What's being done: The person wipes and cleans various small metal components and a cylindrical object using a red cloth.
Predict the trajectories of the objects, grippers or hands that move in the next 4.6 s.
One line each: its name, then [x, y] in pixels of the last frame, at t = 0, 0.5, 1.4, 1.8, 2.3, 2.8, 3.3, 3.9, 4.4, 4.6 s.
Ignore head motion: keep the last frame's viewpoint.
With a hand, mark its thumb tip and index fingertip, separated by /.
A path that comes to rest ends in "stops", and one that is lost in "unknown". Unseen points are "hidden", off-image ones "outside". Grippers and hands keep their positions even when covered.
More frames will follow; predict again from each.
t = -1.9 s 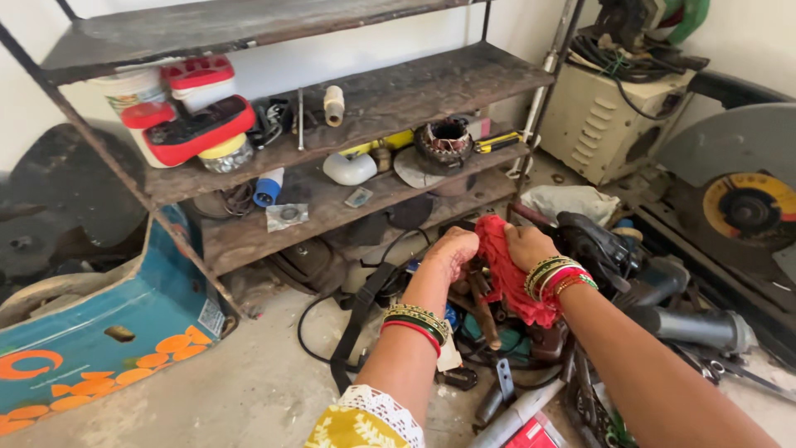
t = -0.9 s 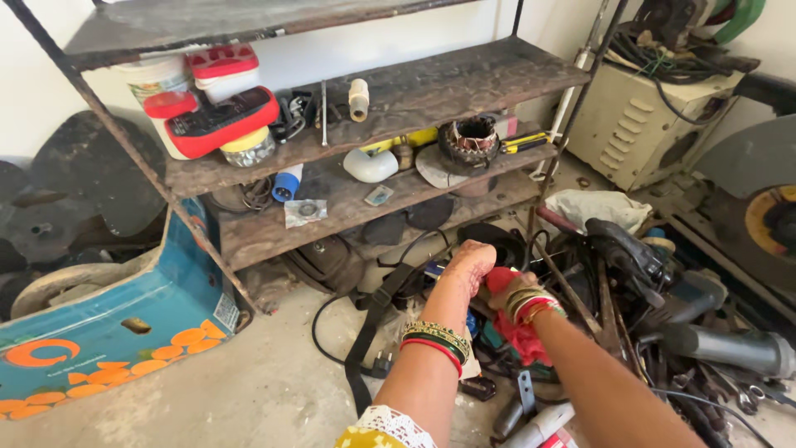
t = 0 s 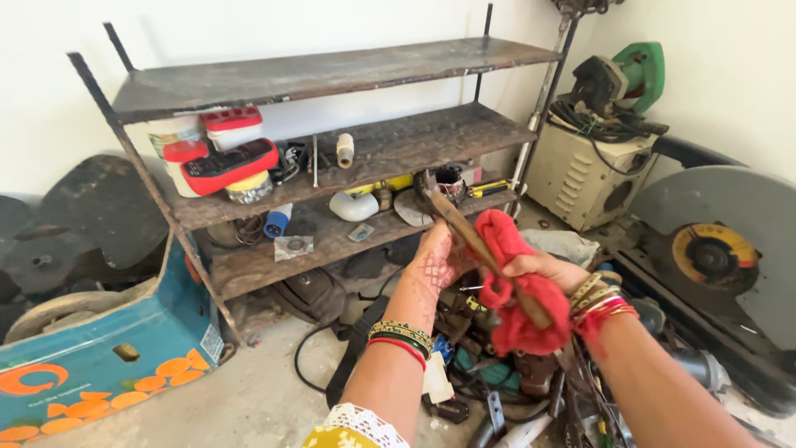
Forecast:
red cloth: [520, 292] [509, 214] [469, 258] [465, 254] [477, 248] [463, 241] [463, 216] [484, 219] [506, 244] [479, 215]
hammer with wooden handle: [479, 246] [437, 203] [381, 233] [368, 242] [376, 249] [374, 255] [385, 243] [387, 220] [405, 208] [400, 204]
left hand: [458, 219]/[472, 229] [459, 213]/[432, 189] [444, 253]/[443, 245] [439, 236]/[437, 242] [446, 239]/[446, 244] [442, 222]/[440, 225] [424, 242]/[420, 231] [420, 219]/[423, 196] [440, 207]/[439, 187] [430, 203]/[429, 183]
right hand: [511, 270]/[481, 259] [543, 161]/[507, 191] [467, 194]/[451, 205] [468, 191]/[467, 196] [480, 205]/[477, 204] [455, 212]/[468, 189] [458, 229]/[473, 192] [465, 190]/[467, 176] [488, 176]/[468, 182] [522, 163]/[472, 160]

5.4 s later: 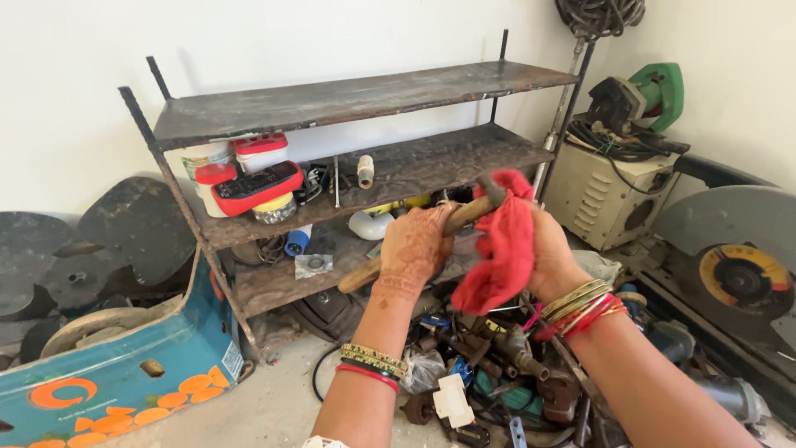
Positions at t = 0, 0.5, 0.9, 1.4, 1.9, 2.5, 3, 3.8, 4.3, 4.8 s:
red cloth: [501, 245] [500, 274] [523, 270] [519, 265] [527, 269] [497, 238] [550, 271] [477, 277] [455, 271] [463, 257]
hammer with wooden handle: [423, 240] [416, 256] [417, 257] [440, 276] [482, 266] [454, 306] [463, 236] [473, 286] [474, 329] [479, 302]
left hand: [448, 233]/[454, 208] [442, 249]/[452, 222] [443, 262]/[443, 238] [473, 286]/[467, 271] [484, 293]/[483, 288] [484, 226]/[484, 203] [453, 187]/[468, 217] [431, 217]/[447, 219] [424, 203]/[431, 220] [413, 197]/[428, 206]
right hand: [519, 192]/[503, 176] [495, 228]/[481, 210] [509, 218]/[484, 236] [499, 204]/[481, 214] [521, 208]/[502, 235] [481, 205]/[496, 202] [467, 268]/[464, 223] [471, 222]/[482, 227] [442, 261]/[442, 215] [447, 261]/[446, 214]

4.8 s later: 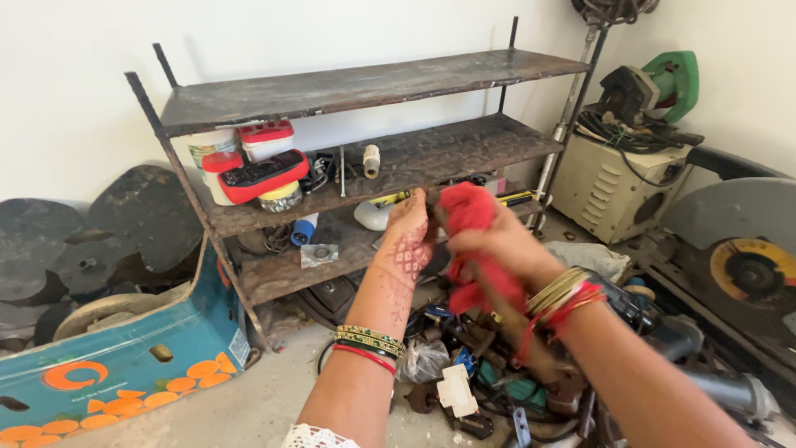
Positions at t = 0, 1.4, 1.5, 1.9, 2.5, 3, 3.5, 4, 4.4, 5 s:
red cloth: [473, 243] [545, 268] [495, 286] [538, 267] [495, 280] [520, 265] [453, 263] [445, 255] [482, 227] [473, 244]
hammer with wooden handle: [488, 289] [426, 229] [417, 211] [423, 224] [407, 217] [396, 208] [396, 207] [389, 224] [421, 236] [404, 241]
left hand: [423, 183]/[437, 192] [418, 191]/[403, 182] [418, 189]/[399, 175] [400, 187]/[415, 192] [368, 202]/[396, 201] [362, 190]/[393, 205] [372, 174]/[387, 185] [376, 204]/[381, 213] [398, 206]/[407, 216] [366, 175]/[401, 185]
right hand: [456, 247]/[456, 200] [445, 282]/[442, 237] [455, 273]/[445, 222] [456, 277]/[448, 231] [446, 270]/[441, 224] [459, 268]/[442, 223] [442, 275]/[438, 226] [446, 268]/[436, 238] [463, 227]/[482, 196] [463, 195]/[448, 206]

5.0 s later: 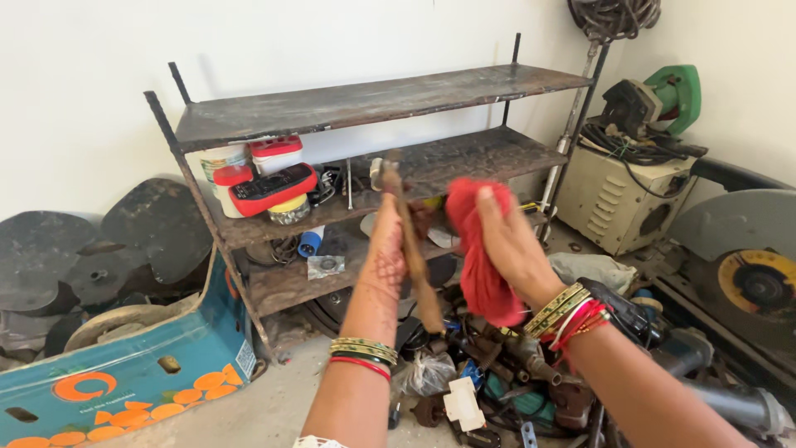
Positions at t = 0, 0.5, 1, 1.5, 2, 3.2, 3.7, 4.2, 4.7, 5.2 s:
red cloth: [479, 251] [421, 251] [446, 257] [452, 230] [451, 239] [470, 233] [465, 245] [477, 255] [495, 271] [495, 283]
hammer with wooden handle: [410, 249] [412, 216] [441, 236] [470, 276] [465, 272] [459, 252] [425, 280] [417, 286] [431, 285] [460, 246]
left hand: [374, 183]/[408, 193] [388, 189]/[421, 178] [397, 172]/[436, 179] [427, 176]/[433, 160] [431, 195]/[425, 172] [473, 229]/[460, 197] [473, 250]/[476, 216] [461, 257]/[457, 202] [474, 248]/[466, 198] [475, 210]/[489, 203]
right hand: [469, 204]/[454, 215] [429, 285]/[421, 234] [469, 267]/[455, 233] [460, 233]/[464, 191] [456, 243]/[452, 202] [476, 216]/[470, 201] [455, 249]/[453, 231] [476, 251]/[460, 235] [473, 226]/[463, 202] [493, 207]/[479, 217]

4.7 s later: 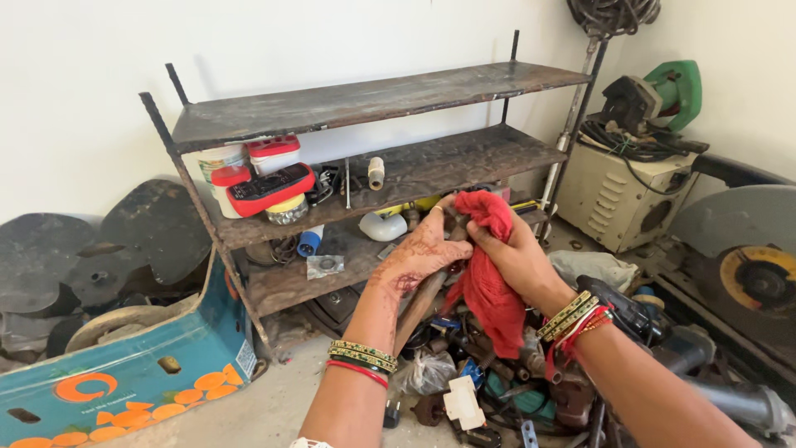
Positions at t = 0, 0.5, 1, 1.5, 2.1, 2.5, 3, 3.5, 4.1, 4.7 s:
red cloth: [490, 274] [490, 285] [479, 239] [447, 234] [451, 266] [443, 245] [470, 238] [486, 295] [485, 265] [460, 248]
hammer with wooden handle: [427, 289] [455, 249] [447, 286] [457, 299] [440, 242] [469, 284] [497, 274] [490, 284] [505, 299] [448, 234]
left hand: [469, 251]/[460, 201] [469, 213]/[483, 205] [411, 187]/[440, 185] [421, 184]/[440, 178] [401, 197]/[411, 193] [431, 198]/[437, 199] [461, 195]/[463, 204] [424, 184]/[432, 189] [445, 199]/[451, 199] [411, 197]/[414, 195]
right hand: [467, 228]/[457, 204] [487, 209]/[474, 219] [487, 209]/[477, 205] [446, 256]/[458, 195] [460, 300]/[445, 256] [450, 259]/[455, 209] [462, 245]/[468, 201] [471, 243]/[459, 249] [464, 248]/[453, 212] [460, 277]/[458, 221]

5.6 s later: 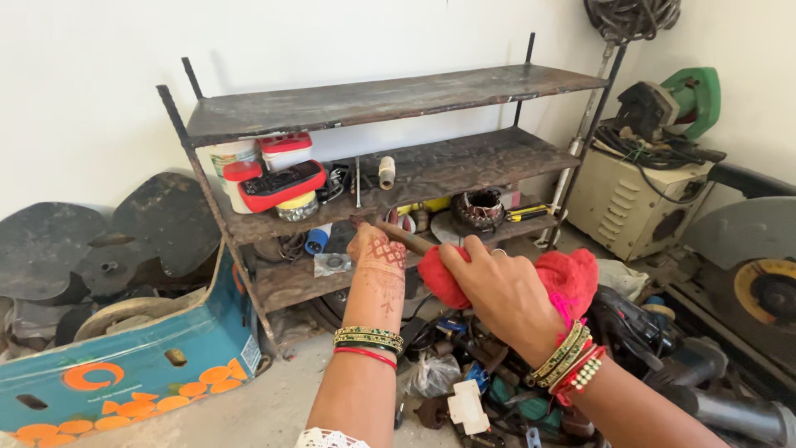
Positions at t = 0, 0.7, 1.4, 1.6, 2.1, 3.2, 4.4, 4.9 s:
red cloth: [529, 276] [422, 265] [401, 205] [408, 191] [424, 182] [386, 190] [549, 291] [553, 318]
hammer with wooden handle: [417, 244] [396, 189] [380, 163] [381, 158] [383, 156] [367, 157] [380, 182] [380, 182]
white cylindrical pipe fitting: [387, 172] [387, 172] [387, 172] [387, 172] [383, 162] [340, 172] stops
thin metal screw: hidden hidden [375, 214] [367, 212] [359, 214] [348, 181] hidden [524, 308]
left hand: [368, 198]/[379, 200] [406, 211]/[416, 203] [362, 195]/[370, 189] [353, 193]/[360, 188] [344, 195]/[350, 188] [341, 189]/[348, 183] [523, 242]/[540, 254] [507, 309]/[503, 305]
right hand: [475, 284]/[459, 253] [409, 248]/[420, 217] [390, 190]/[404, 174] [388, 182]/[406, 169] [383, 173]/[374, 161] [373, 186]/[385, 172] [529, 249]/[541, 244] [537, 294]/[543, 273]

